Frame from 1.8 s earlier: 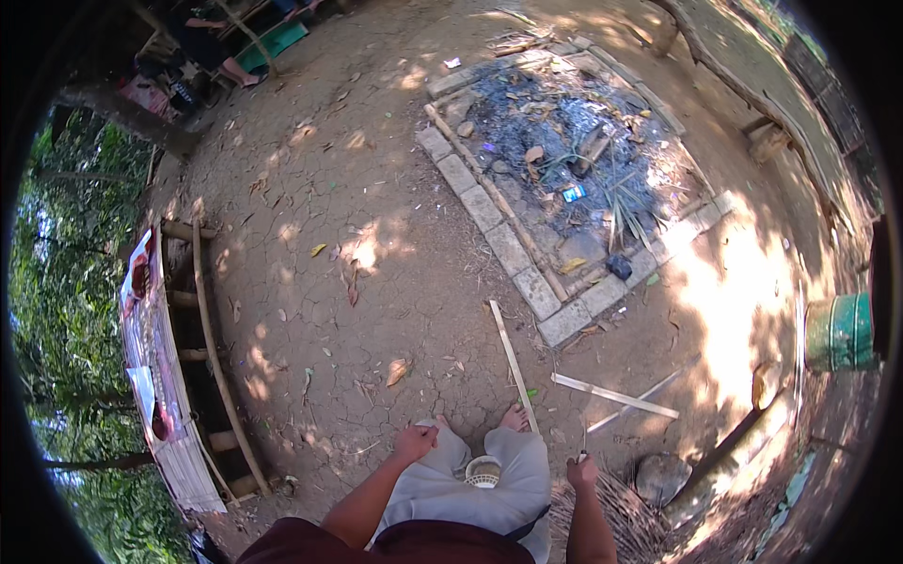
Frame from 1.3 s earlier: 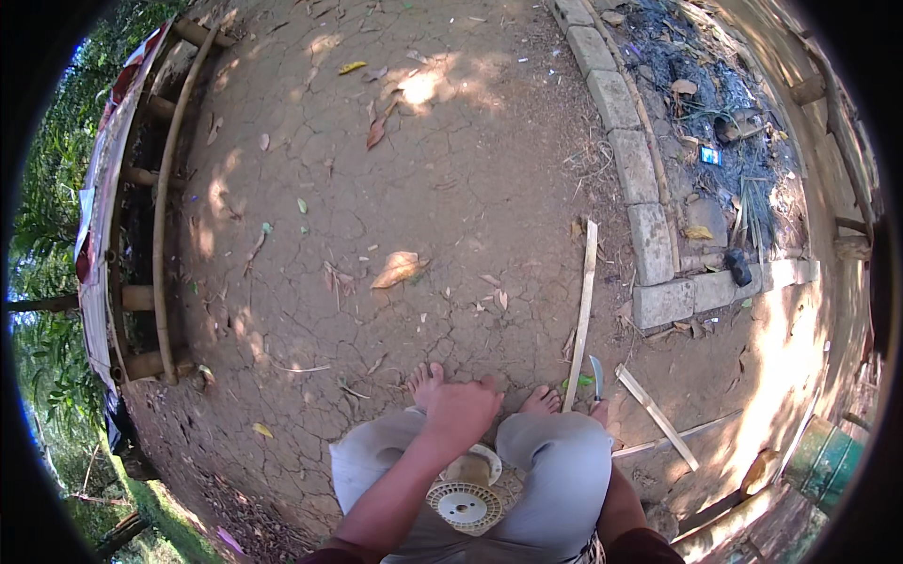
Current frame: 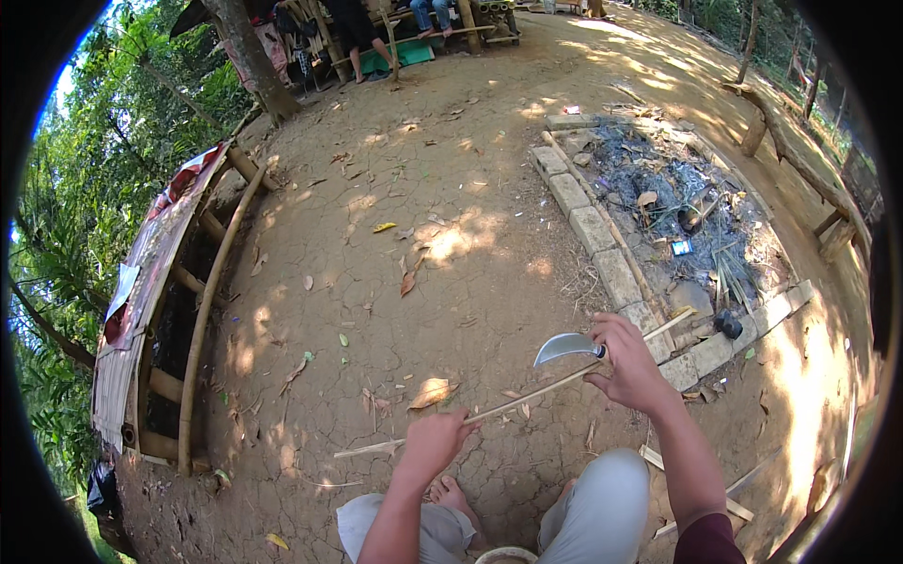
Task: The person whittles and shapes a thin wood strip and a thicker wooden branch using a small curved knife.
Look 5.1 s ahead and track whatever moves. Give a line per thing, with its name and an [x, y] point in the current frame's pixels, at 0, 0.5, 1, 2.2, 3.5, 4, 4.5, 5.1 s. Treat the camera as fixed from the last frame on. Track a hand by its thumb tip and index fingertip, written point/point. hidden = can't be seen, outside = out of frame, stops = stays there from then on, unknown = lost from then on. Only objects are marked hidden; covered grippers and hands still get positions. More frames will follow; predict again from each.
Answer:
small curved knife: [578, 347] [510, 390] [457, 442] [459, 417] [426, 460] [455, 468] [446, 460] [453, 417]
long thick bamboo strip with a knot: [519, 400] [466, 380] [436, 400] [452, 450] [410, 406] [439, 422] [430, 427] [453, 438]
left hand: [479, 423]/[456, 418] [436, 427]/[453, 446] [423, 452]/[448, 451] [441, 482]/[461, 491] [391, 451]/[415, 458] [425, 454]/[450, 459] [421, 455]/[436, 464] [444, 467]/[464, 478]
right hand: [590, 367]/[604, 348] [532, 419]/[542, 421] [480, 457]/[500, 453] [474, 429]/[501, 427] [443, 474]/[472, 462] [470, 481]/[494, 473] [459, 470]/[485, 462] [475, 426]/[499, 425]

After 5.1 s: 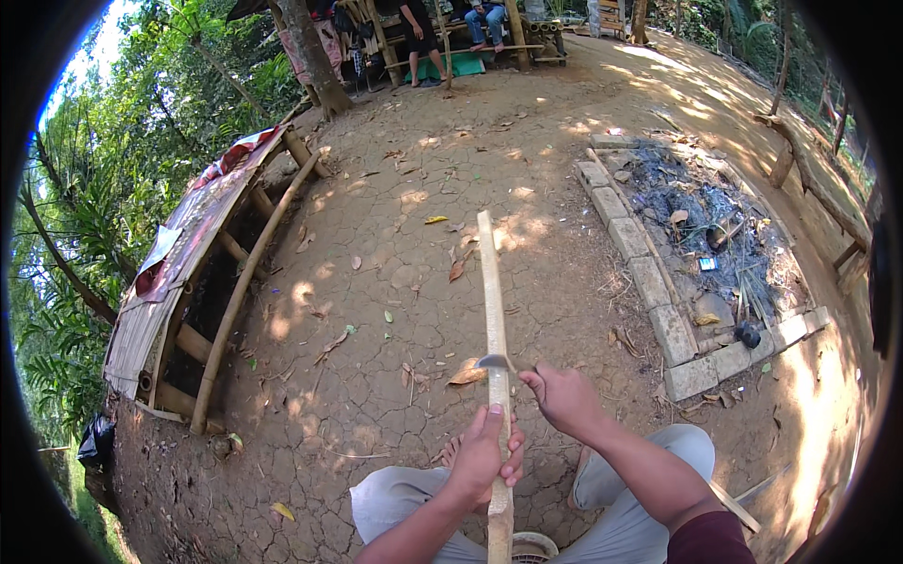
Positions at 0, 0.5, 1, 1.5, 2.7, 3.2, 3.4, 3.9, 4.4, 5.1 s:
small curved knife: [504, 365] [666, 461] [726, 491] [711, 510] [707, 474] [721, 492] [707, 495] [695, 424] [639, 464] [533, 332]
long thick bamboo strip with a knot: [499, 389] [514, 403] [499, 401] [508, 388] [521, 379] [536, 368] [540, 358] [509, 356] [487, 356] [499, 378]
pale flat bamboo strip: [732, 505] [732, 505] [732, 505] [732, 505] [695, 467] [714, 492] [727, 486] [692, 314] [632, 394] [630, 365]
thin dark-sided bamboo strip: [752, 491] [752, 491] [752, 491] [752, 491] [727, 463] [701, 480] [708, 480] [683, 387] [614, 387] [632, 408]
left hand: [497, 406]/[514, 421] [523, 424]/[522, 437] [505, 417]/[501, 430] [514, 400]/[508, 413] [527, 393]/[521, 405] [543, 384]/[536, 399] [547, 374]/[541, 390] [519, 365]/[515, 379] [497, 367]/[494, 381] [497, 369]/[509, 383]
right hand: [526, 372]/[543, 378] [623, 308]/[628, 331] [704, 484]/[708, 503] [697, 504]/[694, 523] [688, 466]/[698, 478] [690, 486]/[697, 492] [692, 483]/[701, 485] [664, 448]/[681, 440] [627, 482]/[646, 469] [564, 345]/[579, 358]

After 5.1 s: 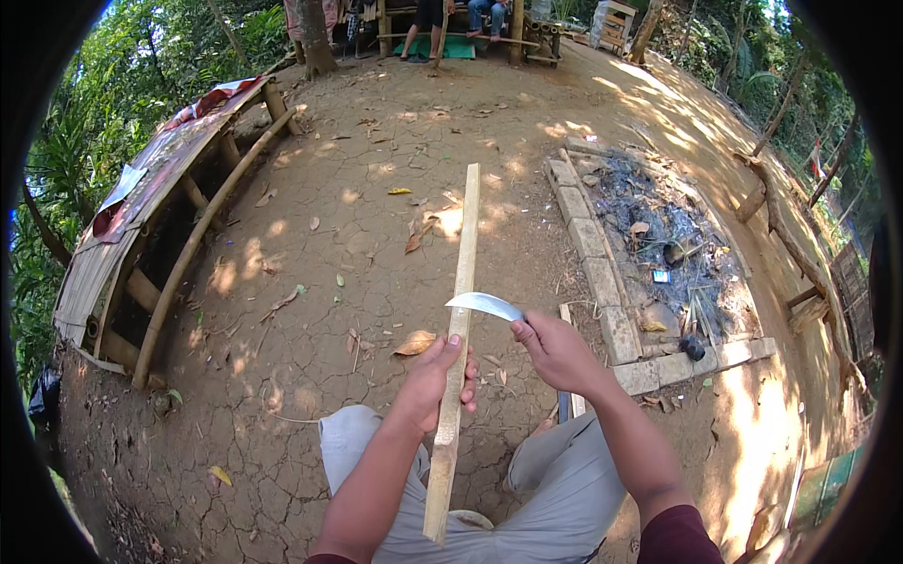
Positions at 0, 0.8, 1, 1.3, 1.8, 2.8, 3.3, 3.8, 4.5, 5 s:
small curved knife: [494, 306] [488, 325] [492, 305] [533, 274] [503, 304] [537, 253] [508, 283] [473, 386] [471, 354] [461, 368]
long thick bamboo strip with a knot: [457, 347] [472, 365] [475, 368] [500, 379] [484, 373] [491, 387] [449, 396] [464, 387] [459, 412] [446, 419]
left hand: [456, 337]/[466, 353] [471, 383]/[481, 401] [472, 392]/[481, 410] [488, 419]/[496, 436] [468, 427]/[477, 443] [461, 462]/[467, 478] [441, 430]/[452, 443] [458, 385]/[473, 400] [450, 420]/[462, 441] [427, 446]/[441, 464]
right hand: [524, 321]/[535, 337] [497, 336]/[516, 347] [509, 318]/[525, 335] [541, 292]/[545, 317] [518, 320]/[533, 343] [542, 268]/[552, 292] [521, 298]/[532, 325] [480, 394]/[497, 404] [484, 359]/[499, 380] [470, 380]/[488, 400]

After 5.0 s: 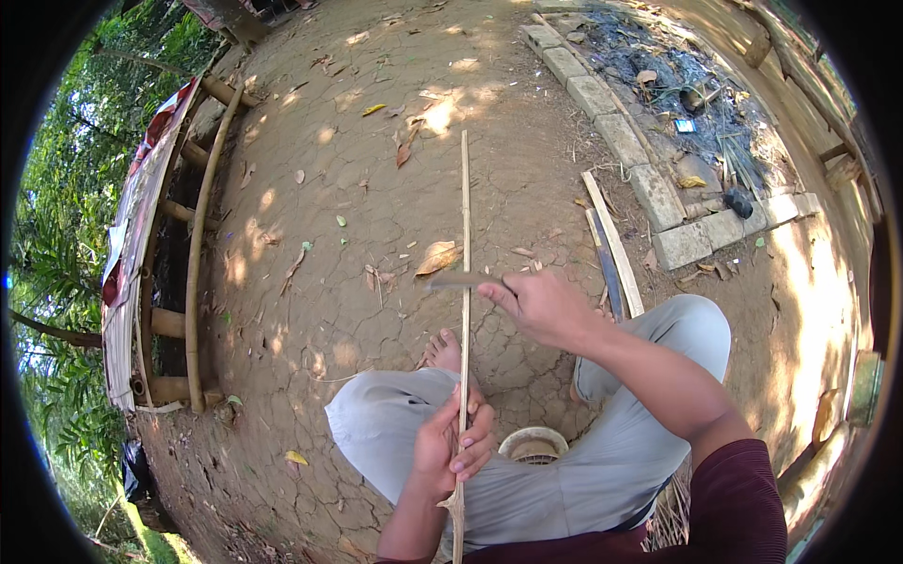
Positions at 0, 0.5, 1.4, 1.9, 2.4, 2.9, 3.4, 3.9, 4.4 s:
small curved knife: [473, 281] [461, 333] [495, 332] [517, 294] [530, 234] [534, 249] [490, 267] [473, 298] [486, 256]
long thick bamboo strip with a knot: [466, 350] [439, 343] [483, 361] [509, 358] [510, 244] [521, 313] [507, 326] [466, 310] [493, 310]
left hand: [451, 387]/[469, 407] [435, 380]/[450, 398] [357, 372]/[363, 335] unknown
right hand: [483, 295]/[516, 309] [470, 349]/[505, 339] [474, 356]/[484, 374] [501, 304]/[494, 319] [508, 285]/[501, 305] [518, 266]/[521, 287] [491, 295]/[509, 308] [497, 302]/[520, 301] [509, 265]/[534, 269]

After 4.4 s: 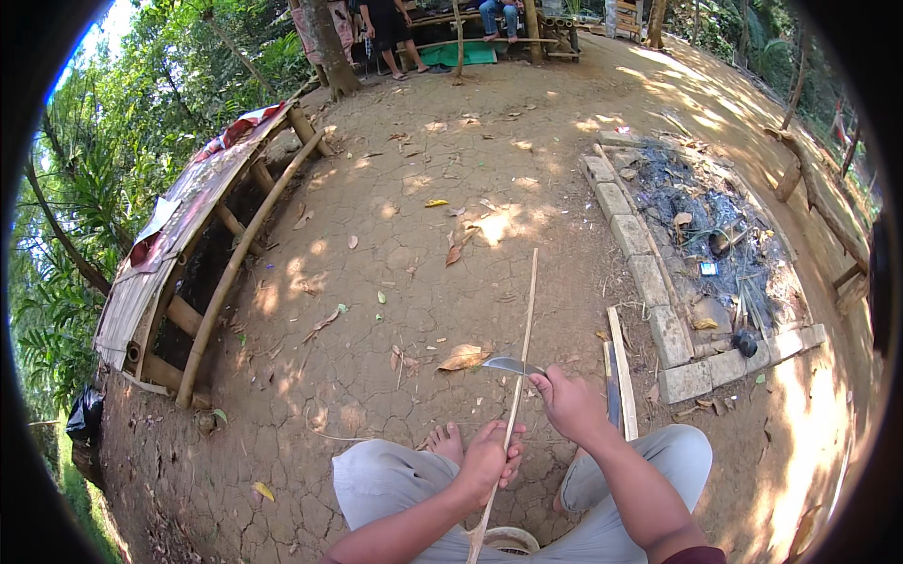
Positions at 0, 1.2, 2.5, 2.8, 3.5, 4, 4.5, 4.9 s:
small curved knife: [518, 367] [532, 446] [540, 410] [542, 416] [526, 412] [529, 413] [535, 399] [595, 307]
long thick bamboo strip with a knot: [514, 412] [496, 497] [506, 367] [510, 374] [467, 404] [473, 422] [473, 422] [515, 444]
left hand: [505, 421]/[523, 431] [521, 460]/[527, 466] [540, 348]/[523, 389] [544, 351]/[523, 391] [503, 368]/[488, 411] [478, 392]/[468, 437] [480, 403]/[471, 444] [516, 442]/[510, 408]
right hand: [536, 378]/[555, 385] [541, 464]/[548, 458] [540, 429]/[546, 424] [538, 432]/[547, 432] [531, 438]/[538, 440] [538, 434]/[538, 436] [528, 412]/[530, 420] [561, 330]/[566, 330]

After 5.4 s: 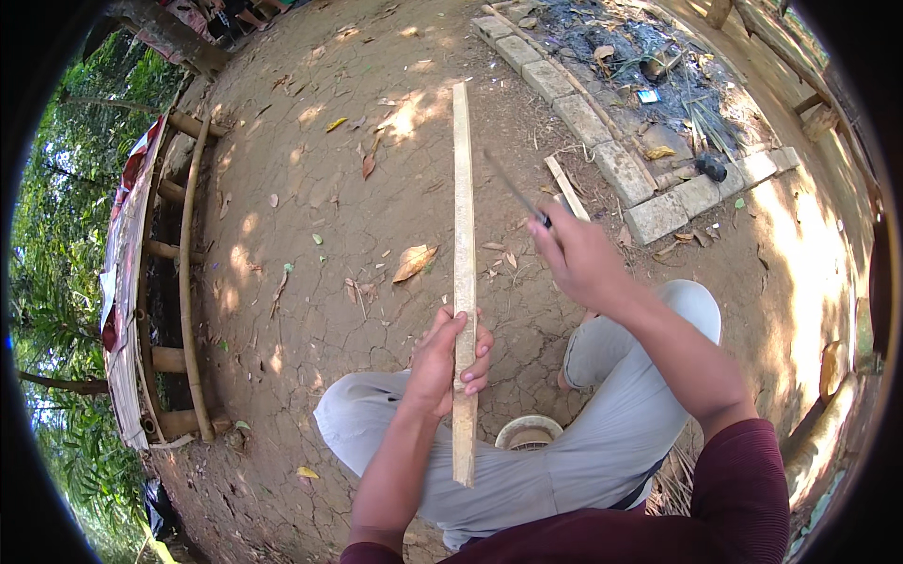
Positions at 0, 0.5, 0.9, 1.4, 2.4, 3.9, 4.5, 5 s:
small curved knife: [523, 197] [471, 318] [472, 303] [487, 265] [479, 226] [443, 334] [444, 361] [441, 344]
long thick bamboo strip with a knot: [464, 282] [482, 292] [470, 306] [474, 313] [460, 336] [442, 248] [447, 268] [441, 265]
left hand: [462, 309]/[477, 315] [476, 326]/[489, 329] [465, 343]/[479, 348] [468, 354]/[480, 362] [456, 420]/[472, 424] [442, 349]/[455, 354] [458, 373]/[471, 378] [465, 371]/[473, 360]
right hand: [530, 232]/[540, 228] [497, 328]/[515, 327] [495, 305]/[515, 304] [512, 265]/[528, 273] [503, 229]/[518, 244] [459, 345]/[491, 332] [463, 364]/[491, 350] [457, 358]/[491, 342]

